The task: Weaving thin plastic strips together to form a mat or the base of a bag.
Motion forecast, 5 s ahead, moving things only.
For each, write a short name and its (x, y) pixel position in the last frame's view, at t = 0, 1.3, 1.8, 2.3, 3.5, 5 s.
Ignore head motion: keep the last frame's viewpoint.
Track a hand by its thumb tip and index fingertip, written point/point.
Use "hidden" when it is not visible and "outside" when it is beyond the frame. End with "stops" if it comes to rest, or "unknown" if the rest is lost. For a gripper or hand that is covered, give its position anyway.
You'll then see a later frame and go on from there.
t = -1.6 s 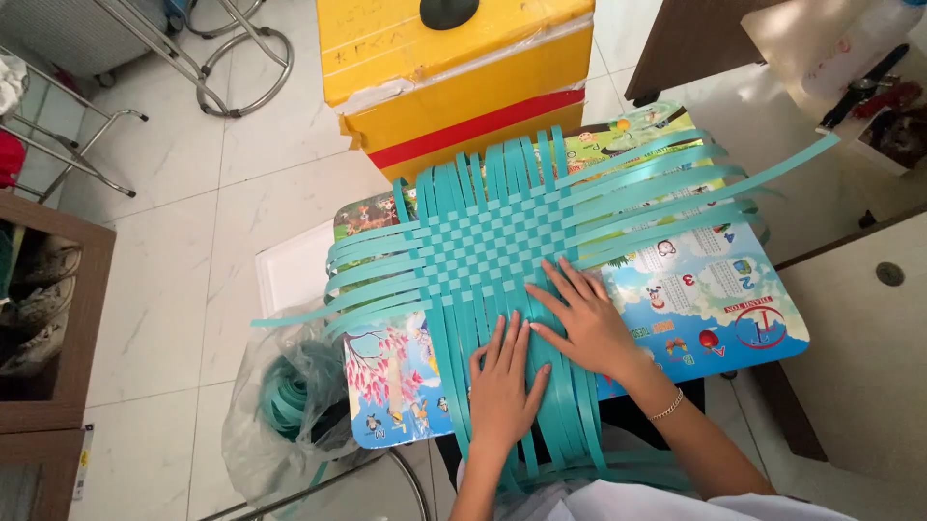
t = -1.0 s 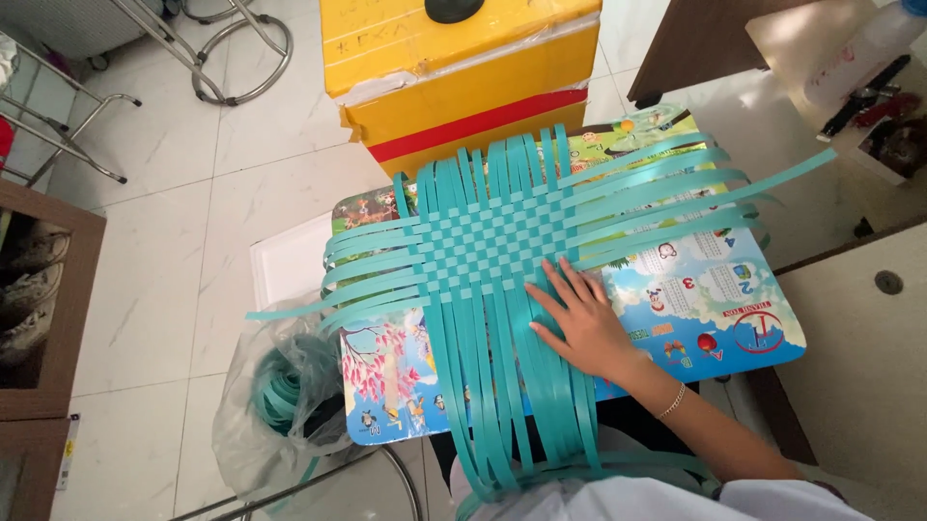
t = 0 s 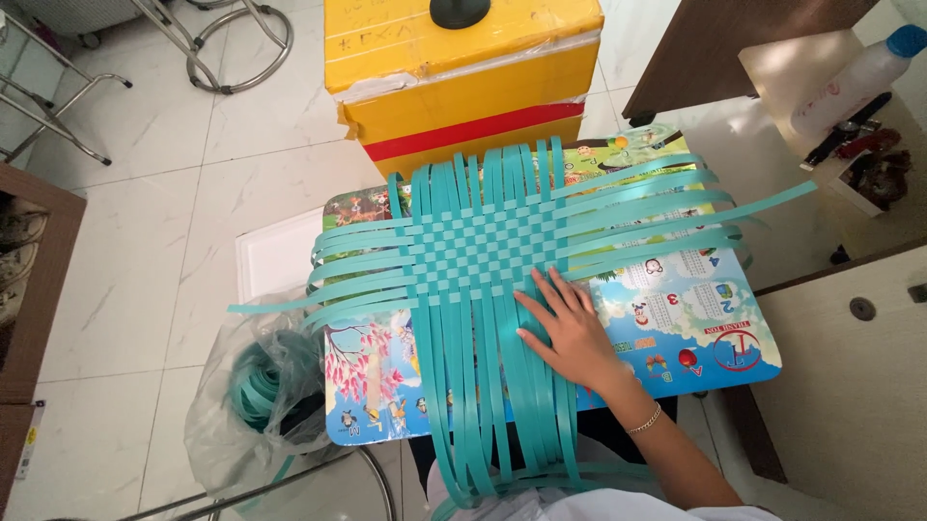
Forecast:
right hand: (519, 329)/(512, 295) (566, 245)/(559, 225) (549, 227)/(544, 203) (544, 226)/(538, 203) (535, 227)/(535, 196) outside

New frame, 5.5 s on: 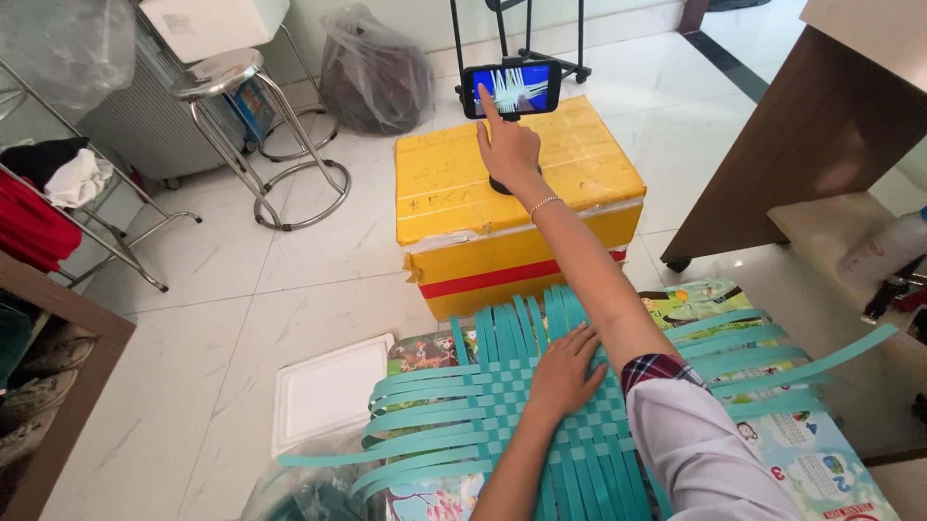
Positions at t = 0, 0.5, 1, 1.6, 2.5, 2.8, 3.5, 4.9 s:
left hand: (606, 362)/(602, 332) (605, 369)/(603, 338) (612, 376)/(610, 346) (614, 377)/(612, 349) (613, 377)/(611, 348) (612, 376)/(611, 347) (576, 390)/(592, 378) outside
right hand: (479, 124)/(482, 88) (632, 320)/(627, 311) (687, 359)/(681, 336) (680, 359)/(681, 331) (677, 358)/(680, 331) (677, 358)/(678, 330) (680, 369)/(686, 344) outside

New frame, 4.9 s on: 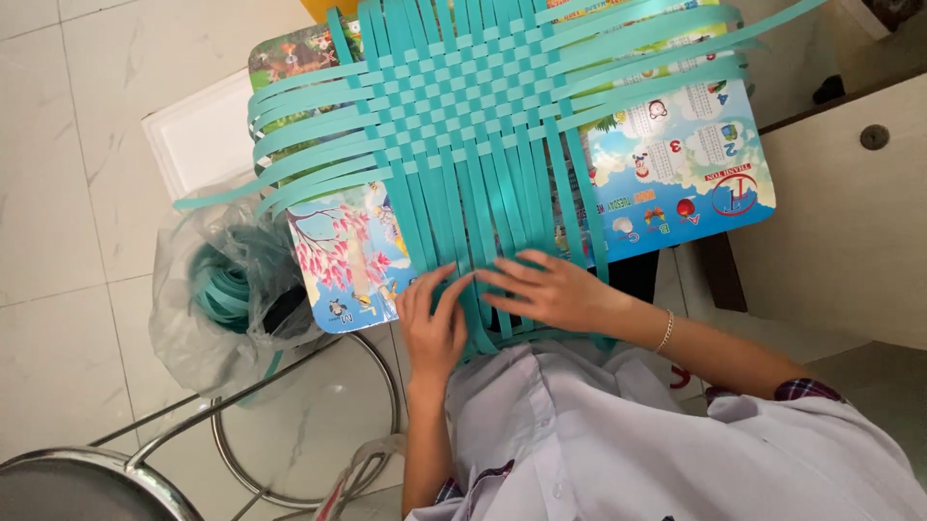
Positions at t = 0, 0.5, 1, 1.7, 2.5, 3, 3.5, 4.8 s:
teal plastic strip: (492, 275) (495, 298) (505, 242) (481, 219) (481, 196) (484, 191) (472, 175) (472, 186)
left hand: (448, 295)/(470, 275) (452, 316)/(476, 304) (486, 298)/(471, 251) (459, 114)/(458, 116) (460, 94)/(450, 78) (454, 94)/(446, 85) (442, 96)/(439, 83) (441, 90)/(430, 84)
right hand: (518, 286)/(484, 296) (507, 315)/(501, 325) (505, 250)/(505, 274) (503, 181)/(497, 178) (471, 94)/(461, 88) outside outside outside

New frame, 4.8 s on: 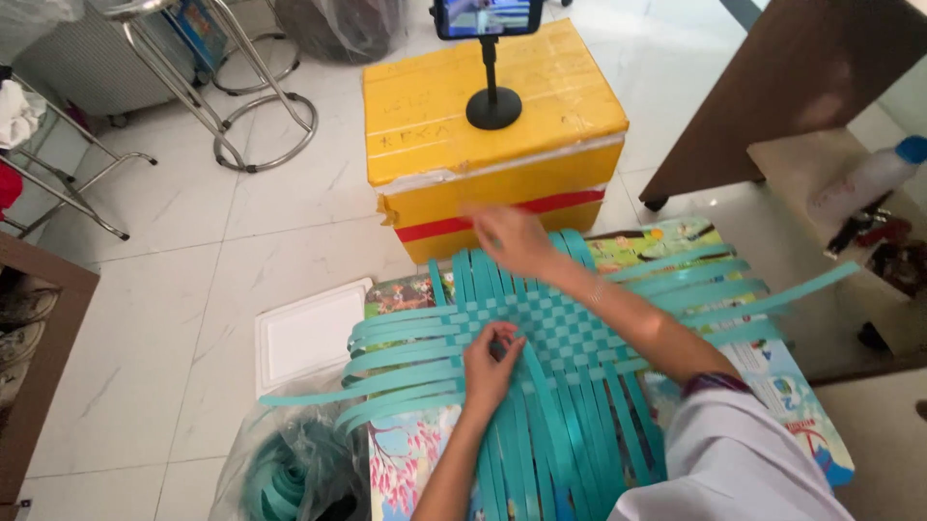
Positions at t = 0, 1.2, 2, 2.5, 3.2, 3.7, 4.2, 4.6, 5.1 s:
teal plastic strip: (547, 417) (573, 460) (566, 471) (568, 471) (583, 478) (604, 419) outside outside outside
left hand: (524, 336)/(516, 330) (523, 389)/(533, 368) (516, 392)/(523, 378) (515, 391)/(520, 378) (514, 391)/(520, 373) (526, 405)/(533, 375) (516, 395)/(533, 377) (484, 357)/(496, 354) (501, 365)/(518, 354)
right hand: (477, 225)/(465, 214) (574, 394)/(569, 370) (551, 403)/(540, 391) (548, 400)/(538, 385) (573, 363)/(566, 330) (678, 399)/(686, 387) outside (585, 514)/(571, 488) outside

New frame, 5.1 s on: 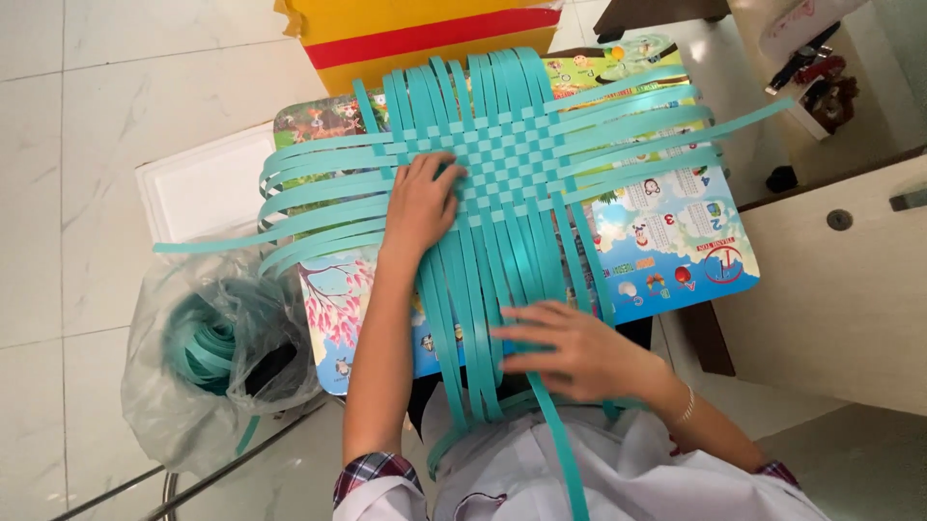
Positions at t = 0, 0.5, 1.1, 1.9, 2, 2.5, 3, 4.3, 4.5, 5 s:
teal plastic strip: (539, 388) (548, 308) (523, 281) (530, 283) (530, 285) (529, 287) (528, 294) (551, 254) (554, 220) (531, 151)
left hand: (443, 192)/(462, 179) (457, 193)/(467, 184) (453, 190)/(468, 180) (455, 199)/(470, 200) (457, 203)/(472, 202) (466, 213)/(471, 202) (466, 201)/(472, 208) (465, 189)/(476, 180) (470, 189)/(479, 178) (505, 188)/(502, 188)
right hand: (539, 368)/(502, 373) (553, 260)/(557, 283) (492, 217)/(479, 229) (502, 217)/(497, 195) (510, 217)/(493, 204) (503, 217)/(487, 209) (490, 227)/(484, 225) (545, 137)/(540, 131) (540, 120)/(540, 112) (563, 121)/(565, 118)

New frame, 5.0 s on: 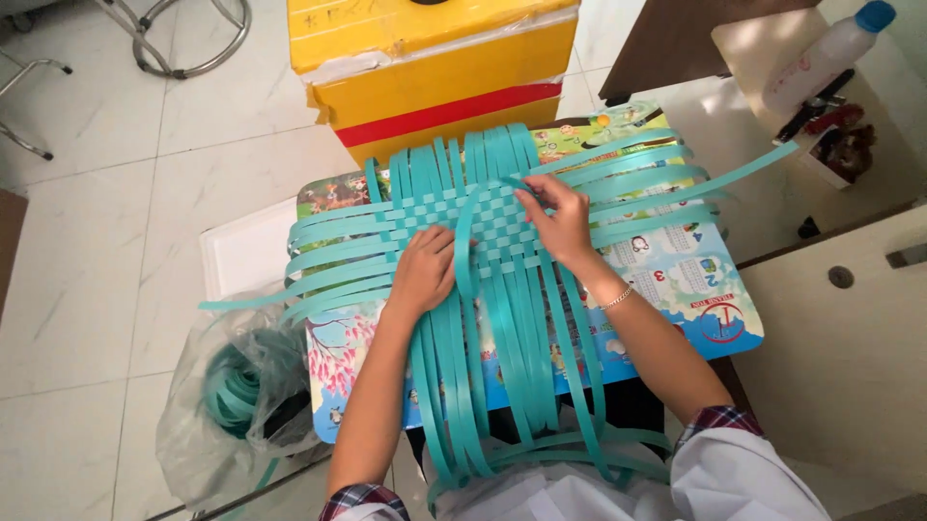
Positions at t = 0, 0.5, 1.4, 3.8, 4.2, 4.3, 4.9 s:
teal plastic strip: (465, 224) (492, 190) (549, 312) (497, 459) stops
long teal plastic strip: hidden hidden hidden (665, 282) (584, 317) (609, 367) (494, 344)
left hand: (467, 252)/(469, 251) (477, 281)/(469, 279) (481, 290)/(484, 277) (531, 406)/(560, 392) (373, 355)/(380, 348) (372, 384)/(381, 325) (387, 425)/(415, 343)
right hand: (519, 192)/(522, 189) (554, 176)/(559, 177) (617, 285)/(646, 249) unknown

